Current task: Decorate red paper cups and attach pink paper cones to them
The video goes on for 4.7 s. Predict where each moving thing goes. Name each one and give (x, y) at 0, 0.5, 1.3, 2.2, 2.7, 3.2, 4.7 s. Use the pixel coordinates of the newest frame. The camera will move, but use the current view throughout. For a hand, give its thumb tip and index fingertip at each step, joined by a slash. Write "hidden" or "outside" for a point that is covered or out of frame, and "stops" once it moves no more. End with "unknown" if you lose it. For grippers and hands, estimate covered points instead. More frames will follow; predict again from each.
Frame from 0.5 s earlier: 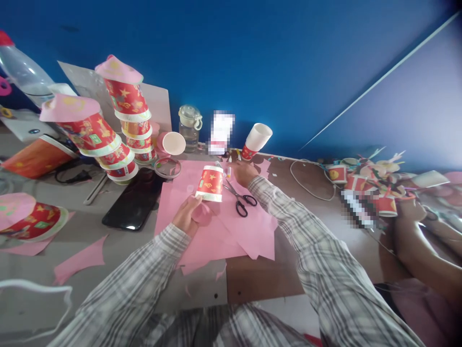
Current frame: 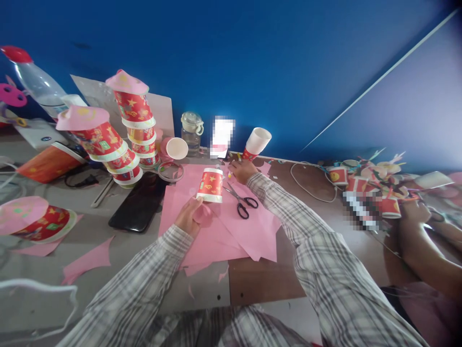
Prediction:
white marker with yellow end: (230, 171) (258, 192) (249, 202) (253, 211) (247, 211) stops
left hand: (201, 197)/(205, 198) (202, 198)/(205, 197) (202, 196)/(207, 195) (208, 201)/(207, 195) (214, 203)/(210, 193) stops
right hand: (235, 170)/(229, 172) (253, 195)/(248, 186) (242, 205)/(233, 195) (241, 214)/(233, 208) (231, 209)/(227, 203) stops

